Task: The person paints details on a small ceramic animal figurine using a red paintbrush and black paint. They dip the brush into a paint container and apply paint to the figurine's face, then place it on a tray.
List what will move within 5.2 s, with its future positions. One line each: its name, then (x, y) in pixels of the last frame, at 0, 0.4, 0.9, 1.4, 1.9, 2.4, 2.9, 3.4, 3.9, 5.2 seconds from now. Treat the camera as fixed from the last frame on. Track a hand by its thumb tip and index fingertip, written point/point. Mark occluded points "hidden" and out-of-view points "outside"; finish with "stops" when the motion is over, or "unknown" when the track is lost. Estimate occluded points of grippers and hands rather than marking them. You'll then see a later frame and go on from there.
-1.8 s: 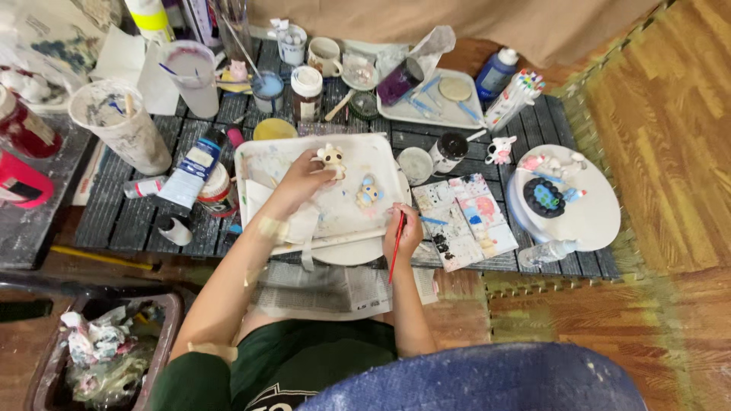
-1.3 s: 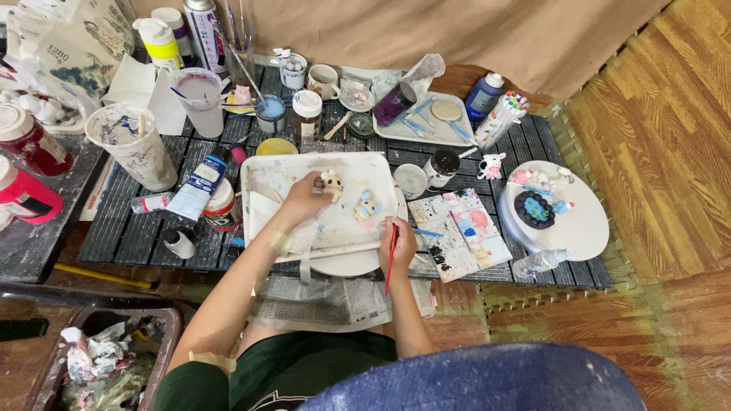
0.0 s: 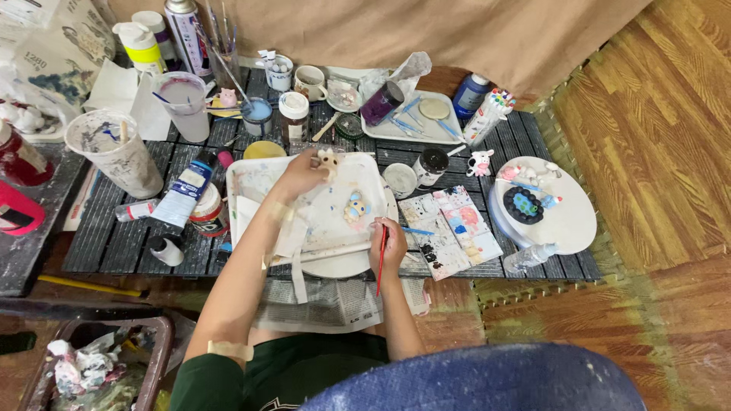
cream animal figurine: (327, 163) (324, 192) (322, 193) (317, 189) stops
red paintbrush: (382, 256) (381, 256) (381, 262) (381, 264) (439, 280) (475, 285) (482, 272) (479, 279) (493, 266) (341, 270)
left hand: (326, 173)/(323, 157) (325, 200)/(313, 183) (316, 200)/(310, 179) (297, 252)/(293, 220) (265, 258)/(265, 239) (269, 274)/(283, 262) (291, 266)/(295, 259) (284, 261)/(287, 250) (278, 258)/(285, 254) (325, 281)/(324, 260)
right hand: (380, 225)/(379, 222) (379, 225)/(379, 222) (379, 230)/(379, 226) (380, 231)/(379, 227) (430, 247)/(425, 236) (455, 257)/(456, 262) (460, 255)/(459, 262) (462, 258)/(465, 256) (472, 255)/(468, 258) (336, 257)/(331, 242)

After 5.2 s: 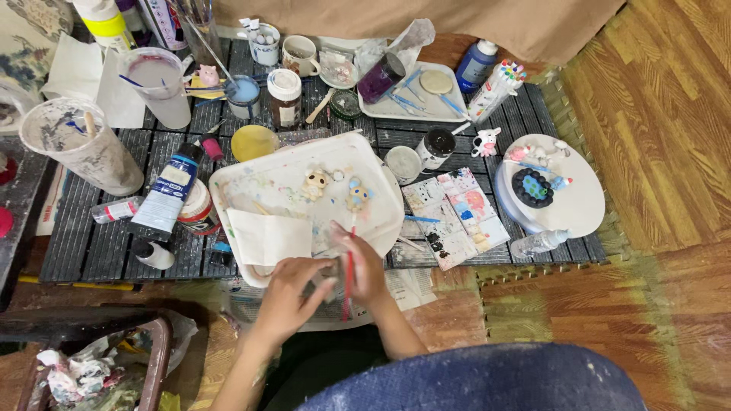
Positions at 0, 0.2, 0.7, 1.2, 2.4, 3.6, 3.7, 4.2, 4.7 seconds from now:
red paintbrush: (348, 268) (338, 264) (492, 259) (515, 265) (502, 243) (269, 84) (272, 72) (281, 70) (276, 77)
paint-stained white tray: (306, 205) (310, 206) (306, 203) (308, 208) (324, 201) (308, 212) stops
left hand: (332, 282)/(330, 260) (333, 279)/(326, 264) (307, 275)/(303, 271) (266, 255)/(283, 249) (276, 259)/(278, 252) (283, 251)/(281, 237) stops
right hand: (341, 254)/(335, 238) (334, 255)/(331, 233) (488, 239)/(481, 231) (511, 246)/(511, 249) (503, 238)/(501, 235) (262, 81)/(269, 77) (266, 80)/(271, 77) (278, 62)/(283, 60) (273, 77)/(275, 73)

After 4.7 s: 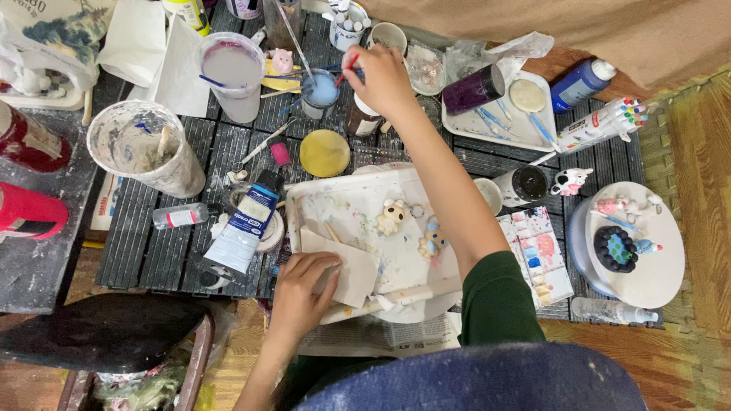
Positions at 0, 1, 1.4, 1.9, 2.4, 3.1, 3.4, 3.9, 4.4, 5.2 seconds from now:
red paintbrush: (346, 71) (361, 61) (369, 53) (398, 95) (478, 255) (413, 159) (332, 75) (299, 58) stops
folded white tissue: (343, 266) (343, 266) (343, 266) (343, 266) (343, 278) (310, 274) (342, 278) (339, 263) (355, 246) (345, 244)
left hand: (335, 275)/(337, 261) (334, 274)/(334, 261) (334, 274)/(333, 260) (331, 286)/(330, 257) (325, 271)/(324, 257) (297, 278)/(293, 262) (328, 288)/(328, 276) (330, 276)/(331, 261) (345, 259)/(345, 248) (338, 259)/(340, 246)
right hand: (345, 74)/(349, 69) (361, 53)/(368, 55) (371, 53)/(374, 51) (398, 99)/(407, 98) (503, 257)/(498, 261) (428, 164)/(427, 162) (328, 74)/(338, 66) (340, 36)/(340, 24) (347, 81)/(335, 73) (347, 79)/(342, 70)

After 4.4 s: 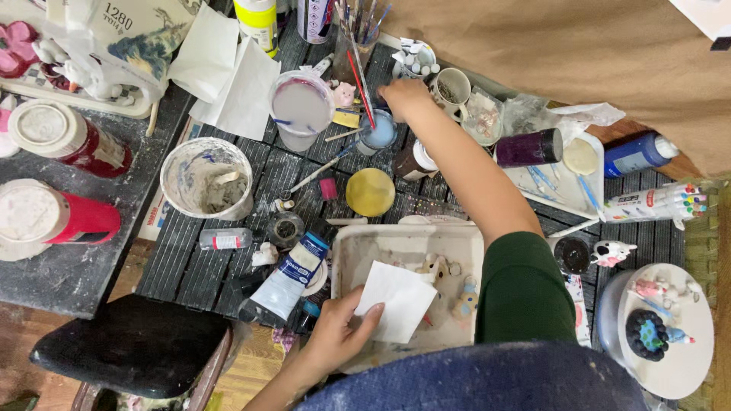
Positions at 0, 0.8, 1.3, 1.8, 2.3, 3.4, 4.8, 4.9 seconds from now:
blue paintbrush: (384, 105) (384, 100) (383, 100) (429, 64) (461, 156) (455, 118) (445, 107) (448, 126)
folded white tissue: (395, 300) (387, 295) (385, 292) (381, 293) (373, 284) (391, 291) (384, 287) (380, 289)
left hand: (380, 307)/(381, 296) (372, 305)/(375, 291) (370, 301)/(372, 289) (370, 303)/(370, 291) (361, 296)/(366, 287) (383, 314)/(387, 293) (375, 304)/(379, 287) (372, 307)/(377, 291)
right hand: (397, 110)/(387, 101) (398, 108)/(395, 99) (397, 106)/(397, 102) (440, 74)/(439, 68) (469, 165)/(457, 159) (462, 128)/(469, 120) (445, 115)/(450, 105) (453, 135)/(459, 124)

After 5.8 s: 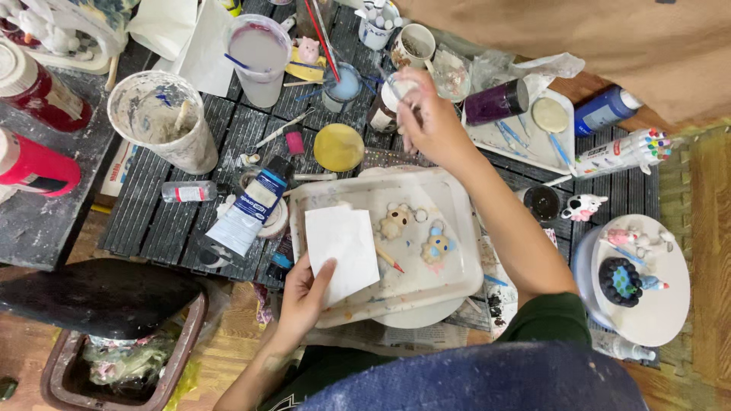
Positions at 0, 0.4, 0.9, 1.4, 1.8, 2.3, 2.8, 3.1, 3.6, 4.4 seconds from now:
blue paintbrush: (402, 100) (381, 55) (362, 61) (393, 53) (425, 102) (425, 242) (439, 302) (454, 316) (545, 320) (582, 354)
folded white tissue: (342, 251) (345, 249) (345, 248) (340, 248) (339, 242) (368, 266) (379, 313) (383, 347) (336, 313) (346, 263)
left hand: (331, 263)/(337, 248) (333, 263)/(341, 248) (333, 262)/(340, 247) (328, 263)/(335, 248) (327, 261)/(337, 246) (339, 285)/(355, 266) (346, 303)/(365, 303) (383, 339)/(393, 322) (327, 301)/(336, 293) (339, 269)/(330, 239)
right hand: (400, 110)/(396, 98) (362, 57)/(356, 62) (352, 68)/(366, 45) (387, 55)/(394, 53) (416, 97)/(411, 102) (432, 237)/(432, 231) (446, 294)/(450, 292) (432, 312)/(439, 309) (560, 318)/(549, 311) (587, 358)/(589, 358)

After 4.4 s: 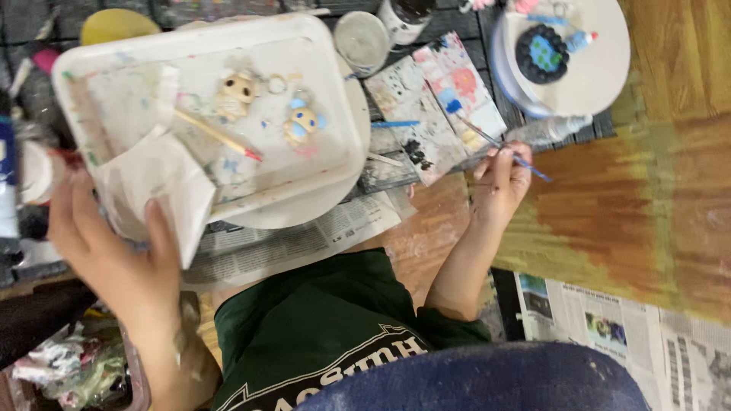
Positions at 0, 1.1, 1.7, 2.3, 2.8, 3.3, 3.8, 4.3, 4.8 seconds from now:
blue paintbrush: (503, 147) (501, 166) (414, 158) outside outside (326, 137) (376, 142) (373, 146) (332, 175)
folded white tissue: (158, 194) (178, 203) (159, 200) (159, 200) (158, 195) (134, 170) (135, 189) (143, 203) (144, 211)
white jar with black lid: (407, 15) (407, 15) (407, 15) outside outside (288, 189) (332, 177) (332, 181) (308, 211)
left hand: (152, 207)/(92, 180) (171, 242)/(167, 235) (194, 245)/(154, 218) (195, 260)/(162, 232) (196, 233)/(185, 219) (181, 173)/(186, 138) (172, 199)/(177, 165) (172, 211)/(152, 182) (315, 251)/(278, 185)
right hand: (508, 149)/(511, 147) (507, 160)/(501, 159) (415, 164)/(404, 157) (374, 5)/outside (396, 1)/outside (287, 217)/(320, 156) (327, 201)/(368, 154) (326, 205)/(367, 158) (298, 238)/(326, 186)

